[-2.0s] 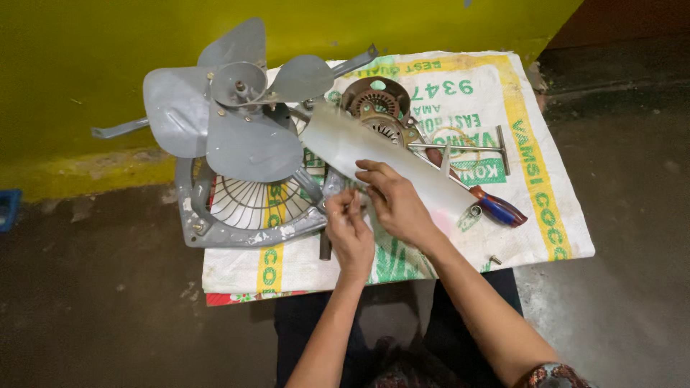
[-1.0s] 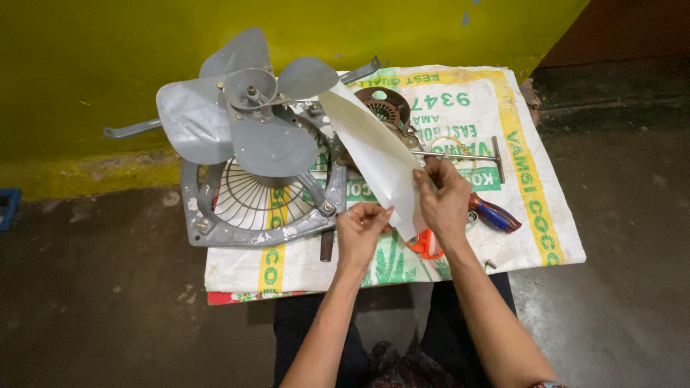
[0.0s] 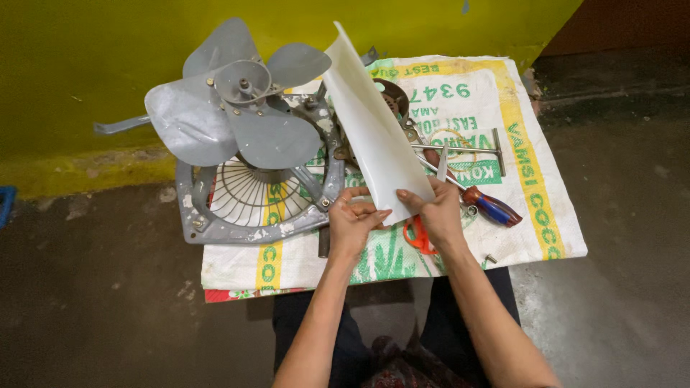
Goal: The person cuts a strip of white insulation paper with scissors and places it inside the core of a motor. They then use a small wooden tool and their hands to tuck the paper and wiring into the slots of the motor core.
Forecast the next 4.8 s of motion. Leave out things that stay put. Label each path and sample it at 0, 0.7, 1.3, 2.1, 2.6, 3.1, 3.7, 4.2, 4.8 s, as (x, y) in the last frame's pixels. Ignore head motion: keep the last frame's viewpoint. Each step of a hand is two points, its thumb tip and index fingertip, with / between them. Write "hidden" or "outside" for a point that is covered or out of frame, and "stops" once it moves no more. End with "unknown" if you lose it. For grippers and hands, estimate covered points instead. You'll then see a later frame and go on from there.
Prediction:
large white insulation paper sheet: (375, 135) (383, 117) (379, 117) (379, 121) (376, 119) (382, 121) (381, 120) (375, 117) (373, 101)
left hand: (387, 212)/(373, 192) (385, 192)/(387, 191) (386, 193)/(386, 198) (383, 195)/(386, 204) (383, 194)/(384, 205) (385, 196)/(386, 203) (390, 200)/(388, 204) (386, 196)/(382, 207) (381, 191)/(378, 202)
right hand: (402, 192)/(402, 185) (395, 199)/(397, 195) (391, 199)/(393, 197) (389, 203)/(391, 200) (392, 201)/(391, 199) (392, 203)/(393, 200) (392, 203)/(393, 199) (395, 201)/(396, 195) (413, 233)/(432, 215)

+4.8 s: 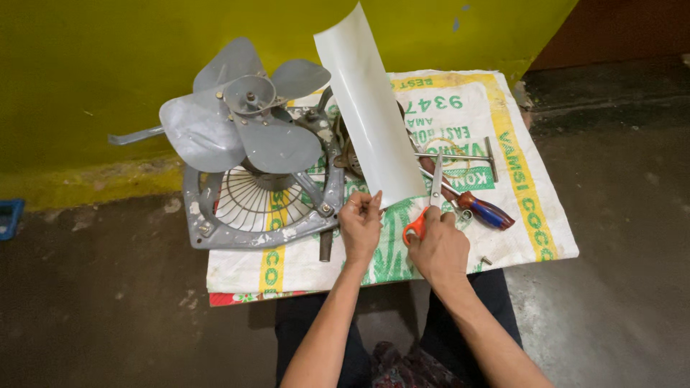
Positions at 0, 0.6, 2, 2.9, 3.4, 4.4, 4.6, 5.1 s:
large white insulation paper sheet: (371, 110) (362, 115) (355, 84) (356, 82) (355, 81) (357, 86) (356, 86) (362, 92)
orange-handled scissors: (433, 200) (431, 248) (388, 203) (389, 204) stops
left hand: (380, 195)/(378, 205) (381, 191)/(377, 198) (367, 161)/(365, 169) stops
right hand: (412, 235)/(430, 217) (436, 289)/(446, 254) (407, 229)/(390, 216) (408, 230)/(392, 223) (408, 231)/(392, 223) (405, 235)/(394, 229) stops

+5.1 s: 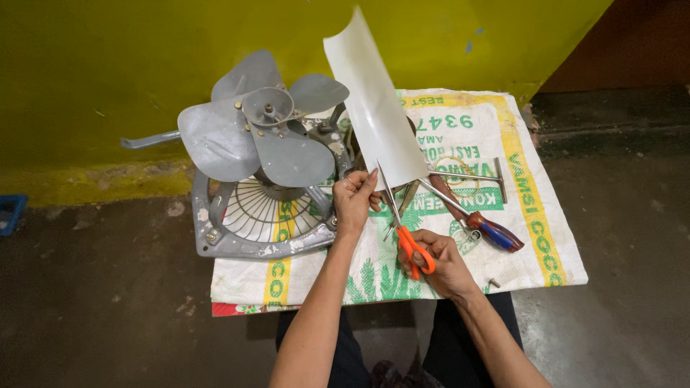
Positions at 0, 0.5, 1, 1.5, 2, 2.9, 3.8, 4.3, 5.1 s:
large white insulation paper sheet: (376, 106) (378, 99) (387, 96) (389, 100) (405, 107) (390, 111) (404, 119) (409, 128) (410, 132)
left hand: (375, 173)/(379, 182) (378, 175)/(379, 182) (374, 192)/(375, 183) (384, 162)/(382, 161) (392, 175)/(391, 181) (383, 152)/(384, 162) (390, 166)/(388, 179) (391, 157)/(388, 171) (388, 151)/(388, 158)

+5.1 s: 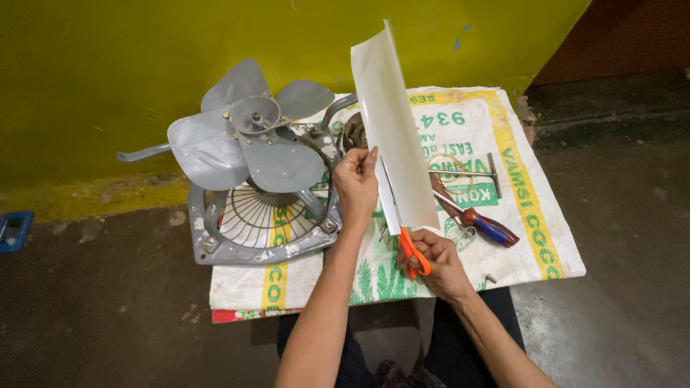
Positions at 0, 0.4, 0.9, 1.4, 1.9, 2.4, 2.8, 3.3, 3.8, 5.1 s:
large white insulation paper sheet: (396, 131) (404, 135) (399, 140) (399, 144) (392, 150) (393, 147) (400, 149) (394, 157) (392, 162) (403, 172)
orange-handled scissors: (402, 226) (405, 230) (402, 224) (402, 226) (409, 245) (406, 244) (400, 227) (399, 221) (398, 223) (400, 217)
left hand: (374, 151)/(375, 158) (380, 157)/(379, 168) (379, 158)/(379, 170) (380, 160)/(378, 174) (367, 144)/(370, 155) (364, 146)/(365, 160) (368, 149)/(367, 162) (369, 154)/(368, 171) (361, 169)/(364, 172) (375, 163)/(372, 180)

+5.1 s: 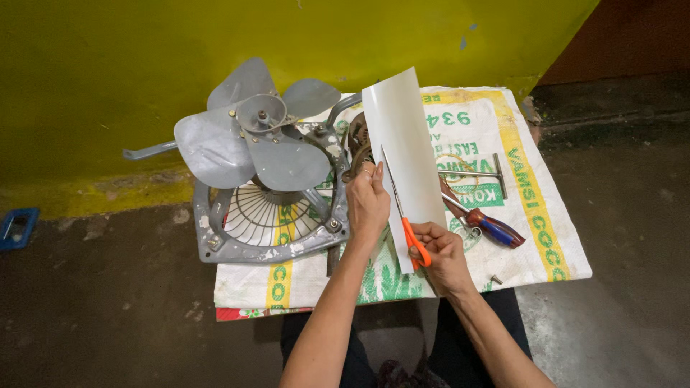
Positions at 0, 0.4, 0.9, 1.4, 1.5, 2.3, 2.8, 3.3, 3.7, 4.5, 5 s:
large white insulation paper sheet: (408, 172) (407, 174) (418, 186) (419, 182) (419, 183) (422, 187) (418, 188) (420, 190) (426, 194) (440, 195) (457, 194)
orange-handled scissors: (404, 218) (404, 222) (408, 212) (407, 208) (407, 209) (409, 200) (401, 197) (401, 196) (406, 191) (422, 182) (435, 157)
narrow white insulation paper strip: hidden hidden hidden hidden hidden hidden hidden hidden hidden (410, 215) (399, 172)
left hand: (380, 163)/(377, 180) (374, 138)/(372, 157) (382, 144)/(382, 160) (383, 144)/(380, 162) (383, 144)/(380, 163) (385, 147)/(386, 162) (376, 139)/(375, 152) (378, 139)/(377, 150) (388, 144)/(386, 156) (409, 147)/(405, 160) (404, 116)/(393, 127)
right hand: (409, 250)/(406, 230) (407, 256)/(404, 234) (416, 244)/(403, 225) (414, 242)/(407, 221) (413, 242)/(406, 222) (414, 236)/(412, 215) (409, 227)/(403, 209) (408, 231)/(405, 207) (407, 226)/(405, 202) (419, 210)/(424, 192) (426, 174)/(436, 162)

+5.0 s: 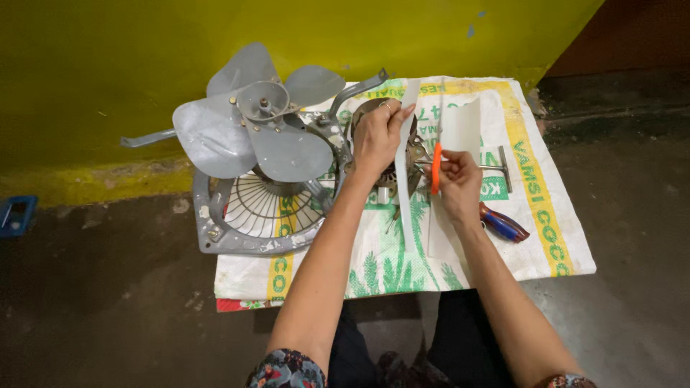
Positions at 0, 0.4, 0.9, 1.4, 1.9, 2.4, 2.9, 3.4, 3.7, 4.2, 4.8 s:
large white insulation paper sheet: (455, 181) (455, 181) (455, 181) (455, 181) (467, 176) (471, 185) (471, 186) (476, 192) (485, 196) stops
orange-handled scissors: (438, 149) (429, 168) (433, 169) (433, 168) (440, 161) stops
narrow white insulation paper strip: (401, 164) (400, 164) (403, 159) (366, 125) (355, 142) (343, 150) (344, 147) (355, 145) (364, 143) (368, 138) (375, 125)
left hand: (407, 105)/(395, 117) (403, 119)/(385, 100) (420, 227)/(411, 214) (371, 187)/(387, 191) (377, 190)/(379, 186) (371, 192)/(364, 181) (375, 197)/(367, 175) (378, 191)/(378, 183) (386, 189)/(387, 188) (386, 190)/(389, 187) (389, 195)/(391, 186)
right hand: (429, 166)/(439, 153) (425, 193)/(434, 183) (425, 193)/(436, 184) (430, 189)/(437, 177) (382, 195)/(398, 192) (381, 193)/(395, 192) (382, 199)/(393, 191) (392, 202)/(395, 199) (405, 197)/(402, 202) (395, 200)/(395, 198) (402, 193)/(396, 195)

